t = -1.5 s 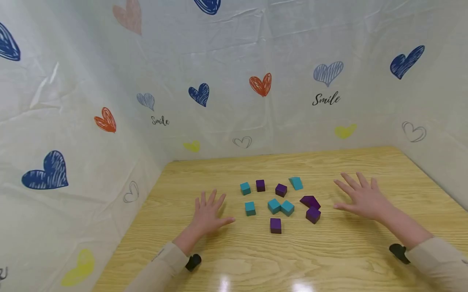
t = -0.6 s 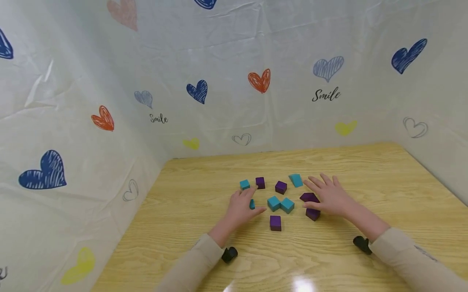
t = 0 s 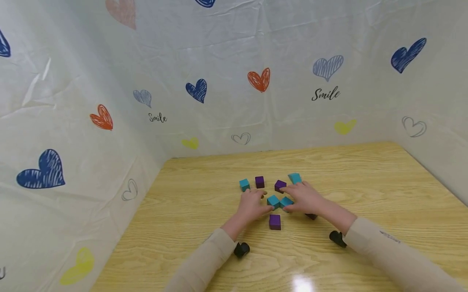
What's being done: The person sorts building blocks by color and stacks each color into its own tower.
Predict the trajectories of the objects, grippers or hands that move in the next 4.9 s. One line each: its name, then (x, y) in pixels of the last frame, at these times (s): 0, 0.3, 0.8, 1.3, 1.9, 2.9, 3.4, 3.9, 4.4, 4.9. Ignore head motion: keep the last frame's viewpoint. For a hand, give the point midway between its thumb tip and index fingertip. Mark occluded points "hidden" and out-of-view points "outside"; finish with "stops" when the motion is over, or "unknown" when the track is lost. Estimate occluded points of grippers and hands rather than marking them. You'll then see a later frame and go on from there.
right hand: (282, 202) (275, 202) (273, 204) (273, 206) (273, 207) (286, 208) (285, 206) stops

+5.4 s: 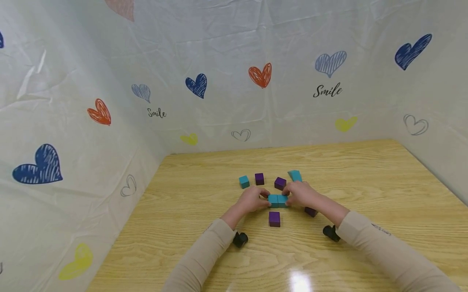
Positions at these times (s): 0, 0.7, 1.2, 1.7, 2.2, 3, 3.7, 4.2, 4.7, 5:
teal cube block: hidden hidden (250, 201) (249, 202) (254, 198) (279, 192) (284, 195) stops
left hand: (270, 201) (268, 195) (249, 196) (247, 203) (252, 199) (277, 194) (282, 196) stops

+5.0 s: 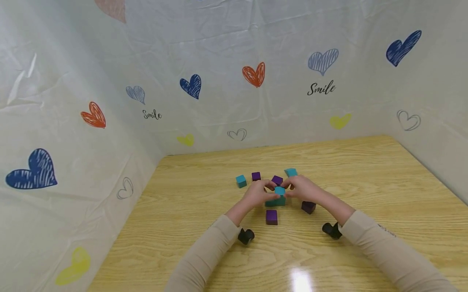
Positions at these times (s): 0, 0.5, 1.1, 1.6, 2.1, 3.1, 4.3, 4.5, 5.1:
teal cube block: (241, 181) (241, 181) (241, 181) (241, 181) (241, 180) (241, 183) (264, 191) (267, 192) (270, 193)
left hand: (277, 193) (276, 193) (263, 183) (241, 176) (237, 181) (238, 183) (262, 191) (265, 192) (267, 193)

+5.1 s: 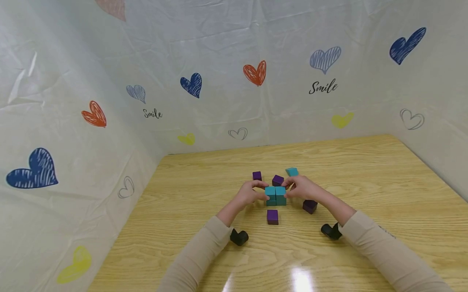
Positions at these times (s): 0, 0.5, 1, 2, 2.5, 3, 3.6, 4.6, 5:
teal triangular block: (292, 172) (292, 172) (292, 172) (292, 173) (294, 172) (295, 173) (295, 174) (280, 185) (276, 186)
right hand: (282, 193) (282, 193) (283, 189) (289, 172) (293, 171) (297, 173) (297, 174) (282, 185) (279, 188)

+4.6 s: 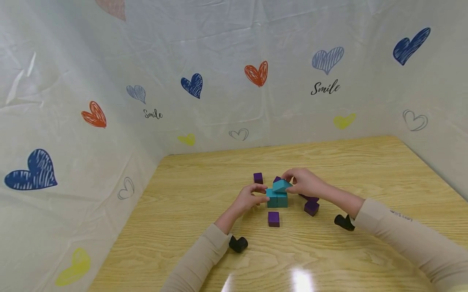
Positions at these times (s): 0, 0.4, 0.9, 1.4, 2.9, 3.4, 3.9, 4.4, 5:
left hand: (268, 194) (267, 194) (267, 195) (268, 194) (253, 202) (263, 215) (270, 218) stops
right hand: (284, 187) (280, 190) (278, 191) (276, 192) (291, 187) (283, 214) (278, 220) stops

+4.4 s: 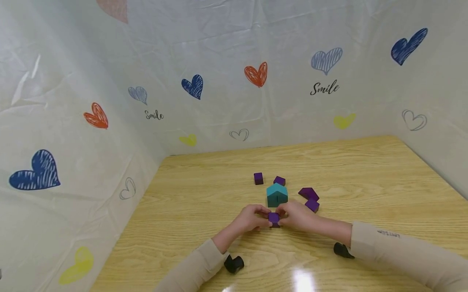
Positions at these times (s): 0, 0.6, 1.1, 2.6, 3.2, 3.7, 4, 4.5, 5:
purple cube block: (313, 206) (313, 206) (311, 206) (305, 214) (291, 217) stops
right hand: (276, 222) (277, 222) (301, 206) (307, 216) (294, 220) (290, 220) (290, 221) (289, 221) (289, 190)

